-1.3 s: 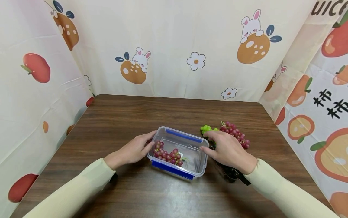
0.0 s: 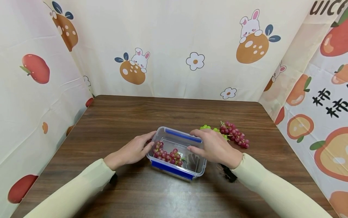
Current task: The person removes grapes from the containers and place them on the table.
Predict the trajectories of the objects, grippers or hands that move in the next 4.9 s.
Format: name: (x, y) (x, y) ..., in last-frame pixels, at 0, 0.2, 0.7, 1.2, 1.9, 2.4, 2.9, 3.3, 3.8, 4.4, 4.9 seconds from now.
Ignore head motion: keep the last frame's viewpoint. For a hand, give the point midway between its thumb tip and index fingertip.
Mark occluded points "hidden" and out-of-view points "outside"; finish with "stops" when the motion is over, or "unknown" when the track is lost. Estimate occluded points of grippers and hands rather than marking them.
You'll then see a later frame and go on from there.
right hand: (189, 143) (187, 142) (182, 141) (179, 143) (172, 147) (169, 149) (168, 149) (167, 150) (165, 153) (164, 157) (167, 160)

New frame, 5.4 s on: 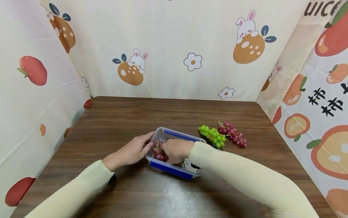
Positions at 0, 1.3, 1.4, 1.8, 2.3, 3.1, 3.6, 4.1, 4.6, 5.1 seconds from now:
bunch of red grapes: (162, 154) (167, 155) (168, 154) (170, 152) (173, 148) (177, 146) (180, 143) (183, 141) (186, 139) (189, 138)
right hand: (166, 160) (169, 156) (169, 155) (170, 154) (174, 154) (179, 151) (178, 149) (184, 146) (189, 144) (192, 144)

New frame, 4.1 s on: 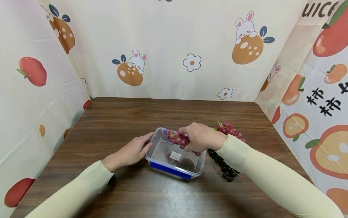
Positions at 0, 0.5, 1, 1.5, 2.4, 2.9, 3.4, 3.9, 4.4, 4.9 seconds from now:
bunch of red grapes: (182, 141) (185, 139) (189, 138) (192, 137) (200, 136) (204, 136) (209, 136) (212, 136) (215, 137) (218, 138)
right hand: (183, 146) (188, 144) (192, 144) (194, 143) (200, 142) (206, 141) (209, 141) (212, 141) (217, 142) (221, 143)

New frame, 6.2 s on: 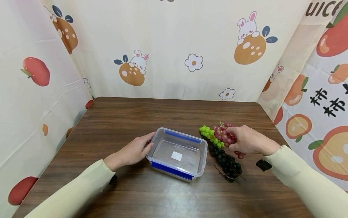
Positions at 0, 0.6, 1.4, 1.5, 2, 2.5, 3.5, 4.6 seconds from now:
bunch of red grapes: (229, 140) (232, 140) (239, 144) (240, 145) (242, 147) (245, 150) (247, 156) (247, 159)
right hand: (228, 144) (230, 141) (239, 144) (240, 145) (242, 147) (245, 150) (248, 157) (248, 159)

